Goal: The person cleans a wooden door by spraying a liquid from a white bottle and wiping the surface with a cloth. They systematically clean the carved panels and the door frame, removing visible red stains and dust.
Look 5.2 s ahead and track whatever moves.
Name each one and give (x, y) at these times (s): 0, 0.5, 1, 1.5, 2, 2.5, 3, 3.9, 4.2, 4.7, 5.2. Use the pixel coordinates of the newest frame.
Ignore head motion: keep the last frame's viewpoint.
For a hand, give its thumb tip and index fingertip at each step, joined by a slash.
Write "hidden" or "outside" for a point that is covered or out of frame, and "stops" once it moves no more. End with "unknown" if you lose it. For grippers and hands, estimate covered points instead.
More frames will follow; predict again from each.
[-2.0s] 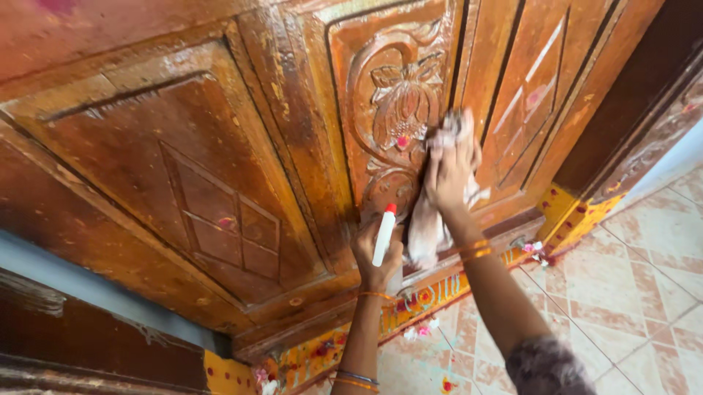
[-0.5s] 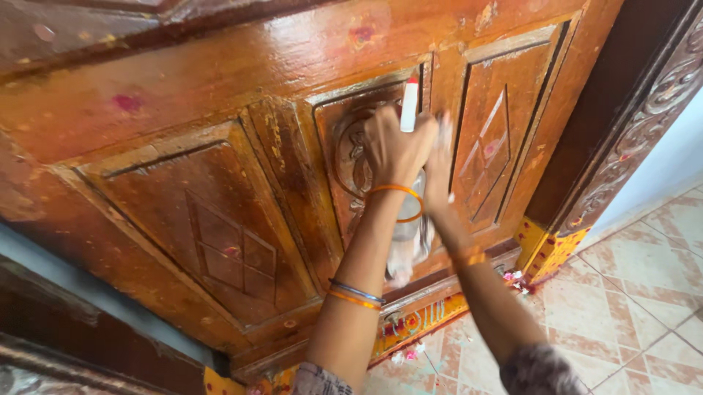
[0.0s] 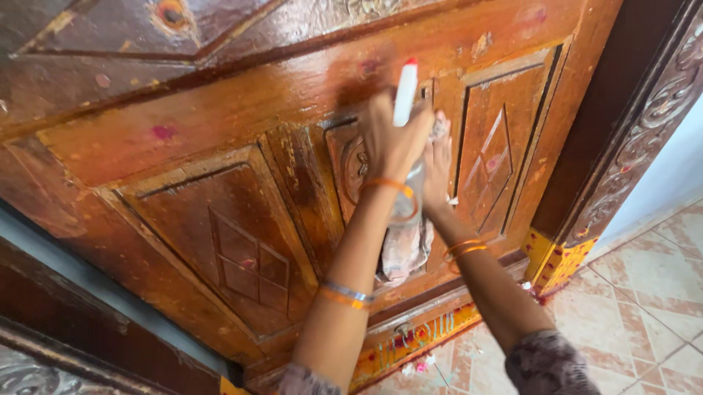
spray bottle with white head and red nozzle: (405, 154) (370, 208) (371, 230) (365, 259) (376, 269) (366, 240) (357, 271) (338, 268) (332, 270) stops
pale pink cloth: (417, 219) (438, 137) (426, 155) (428, 227) (420, 250) (404, 218) (396, 228) (379, 242) (368, 241) (384, 265) (367, 246)
left hand: (417, 103)/(413, 112) (372, 166)/(373, 155) (369, 194)/(373, 178) (361, 223)/(365, 215) (376, 231)/(379, 226) (368, 207)/(367, 207) (351, 243)/(354, 230) (332, 248)/(317, 207) (323, 252)/(309, 209) (326, 250)/(327, 229) (324, 251)/(324, 225)
right hand: (412, 157)/(423, 126) (476, 43)/(509, 13) (430, 73)/(444, 52) (426, 182)/(427, 163) (418, 209)/(420, 195) (380, 177)/(389, 153) (374, 199)/(367, 173) (350, 228)/(344, 215) (338, 225)/(339, 199) (357, 262)/(354, 247) (339, 229)/(341, 212)

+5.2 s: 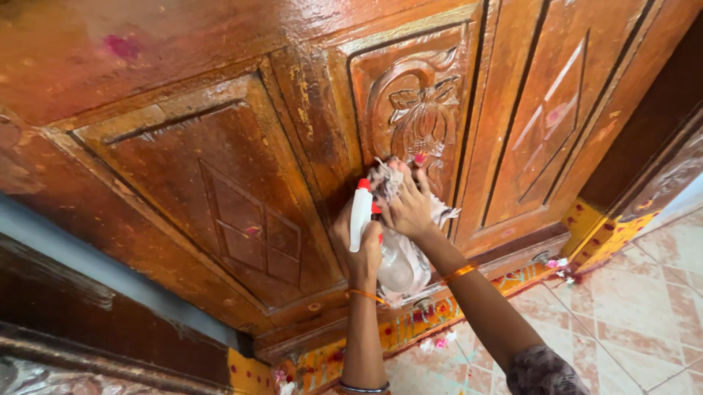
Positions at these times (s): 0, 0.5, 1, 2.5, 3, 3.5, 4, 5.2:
spray bottle with white head and red nozzle: (380, 241) (382, 251) (385, 253) (384, 249) (374, 251) (396, 265) (473, 210) (546, 101)
pale pink cloth: (412, 219) (440, 230) (428, 226) (422, 242) (437, 196) (443, 259) (520, 185) (627, 47)
left hand: (371, 225)/(370, 194) (376, 229)/(379, 224) (380, 227)/(379, 223) (377, 226)/(376, 208) (364, 230)/(361, 207) (389, 236)/(391, 211) (492, 159)/(475, 158) (559, 65)/(553, 66)
right hand: (380, 199)/(384, 179) (429, 191)/(452, 167) (398, 211)/(409, 186) (388, 226)/(388, 202) (441, 163)/(473, 139) (450, 226)/(469, 211) (533, 126)/(526, 123) outside

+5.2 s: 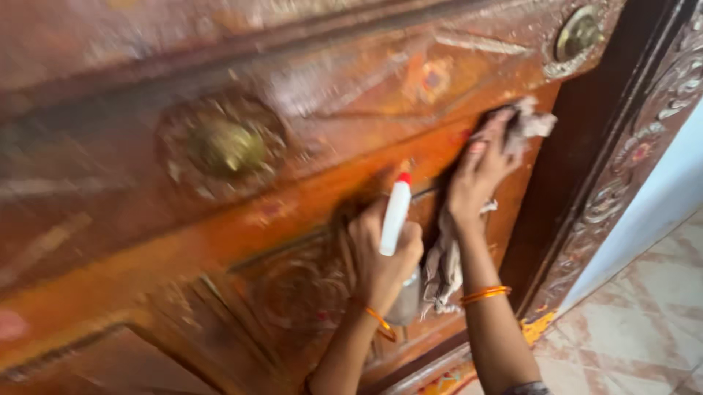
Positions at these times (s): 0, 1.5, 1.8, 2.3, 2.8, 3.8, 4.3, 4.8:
spray bottle with white head and red nozzle: (400, 252) (359, 261) (351, 268) (350, 283) (339, 302) (303, 298) (323, 294) (353, 276)
pale pink cloth: (470, 192) (413, 208) (440, 195) (408, 211) (395, 254) (378, 217) (397, 253) (420, 207)
left hand: (406, 222)/(402, 220) (356, 216)/(351, 219) (349, 230)/(347, 224) (352, 235)/(347, 242) (342, 252)/(338, 258) (295, 263)/(295, 255) (316, 257)/(314, 246) (349, 241)/(347, 229)
right hand: (475, 141)/(499, 114) (368, 188)/(362, 159) (426, 150)/(461, 133) (382, 185)/(388, 158) (347, 248)/(354, 214) (332, 207)/(337, 181) (345, 256)/(354, 234) (379, 191)/(380, 165)

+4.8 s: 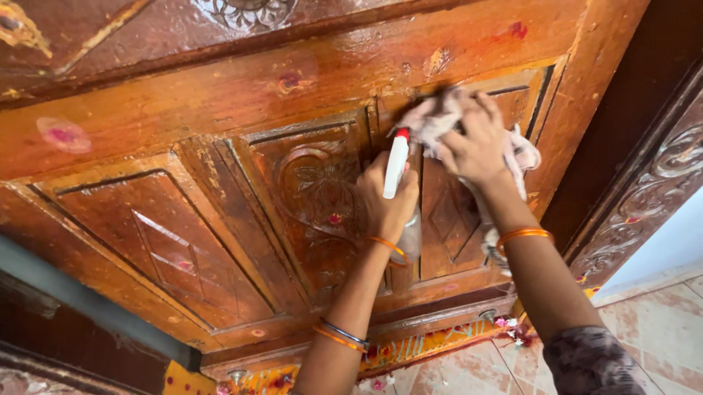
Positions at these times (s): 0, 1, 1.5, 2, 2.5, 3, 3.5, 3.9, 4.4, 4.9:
spray bottle with white head and red nozzle: (401, 201) (410, 211) (403, 211) (403, 212) (397, 207) (395, 204) (398, 206) (379, 217) (371, 237) (373, 235)
pale pink cloth: (478, 159) (510, 176) (464, 210) (455, 178) (483, 186) (470, 167) (448, 191) (413, 215) (405, 209) (412, 210)
left hand: (404, 170)/(405, 161) (420, 180)/(417, 177) (409, 179)/(408, 177) (407, 177)/(405, 176) (400, 178)/(399, 169) (398, 176)/(397, 168) (403, 178)/(402, 172) (385, 193)/(383, 185) (381, 214)/(376, 213) (382, 212)/(376, 213)
right hand: (442, 137)/(449, 113) (503, 124)/(518, 111) (417, 196)/(417, 179) (415, 161)/(421, 135) (464, 123)/(480, 131) (419, 115)/(452, 96) (435, 141)/(451, 132) (396, 195)/(400, 167) (396, 166)/(394, 152) (414, 172)/(412, 153)

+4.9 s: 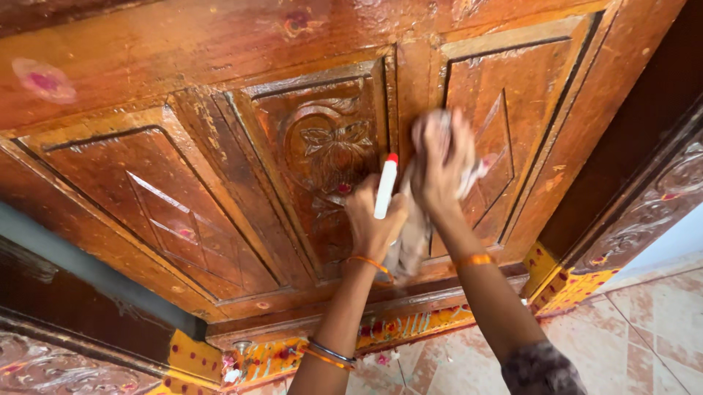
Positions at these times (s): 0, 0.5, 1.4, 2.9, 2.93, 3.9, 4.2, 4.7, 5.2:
spray bottle with white head and red nozzle: (386, 217) (369, 219) (382, 212) (429, 216) (429, 215) (572, 108) (597, 89) (529, 133) (492, 158)
pale pink cloth: (426, 192) (420, 237) (440, 174) (469, 210) (469, 205) (558, 186) (580, 160) (608, 112) (583, 128)
left hand: (396, 193)/(388, 194) (372, 199)/(367, 192) (384, 191)/(381, 187) (437, 195)/(438, 181) (438, 194)/(438, 181) (628, 54)/(595, 63) (675, 15)/(629, 22) (558, 82)/(546, 92) (503, 119)/(501, 112)
right hand: (429, 150)/(429, 130) (397, 216)/(392, 204) (449, 122)/(439, 90) (519, 149)/(515, 154) (523, 138)/(524, 142) (607, 117)/(658, 96) (661, 56)/outside outside (659, 10)/outside

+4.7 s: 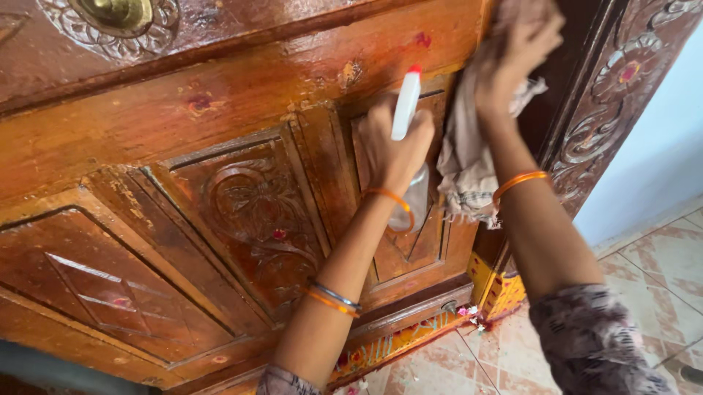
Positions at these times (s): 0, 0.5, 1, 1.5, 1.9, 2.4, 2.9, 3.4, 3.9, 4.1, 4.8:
spray bottle with white head and red nozzle: (408, 154) (384, 178) (382, 190) (398, 207) (412, 207) (427, 229) (409, 242) (385, 255) (350, 263) stops
pale pink cloth: (480, 126) (464, 141) (460, 146) (455, 186) (472, 163) (461, 225) (467, 198) (449, 213) (414, 205) (396, 224) (380, 177)
left hand: (418, 111)/(413, 120) (385, 145)/(383, 139) (380, 166)/(380, 154) (397, 181)/(399, 168) (414, 183)/(414, 174) (444, 199)/(440, 200) (420, 225)/(413, 225) (390, 239)/(388, 234) (352, 251)/(348, 233) (352, 251)/(349, 235) (347, 248)/(333, 219)
right hand: (500, 34)/outside (494, 45)/(517, 10) (481, 51)/(497, 24) (460, 136)/(488, 113) (458, 112)/(466, 83) (462, 184)/(474, 167) (470, 161)/(491, 143) (431, 191)/(437, 173) (428, 159)/(434, 144) (375, 186)/(369, 185) (370, 141)/(367, 122)

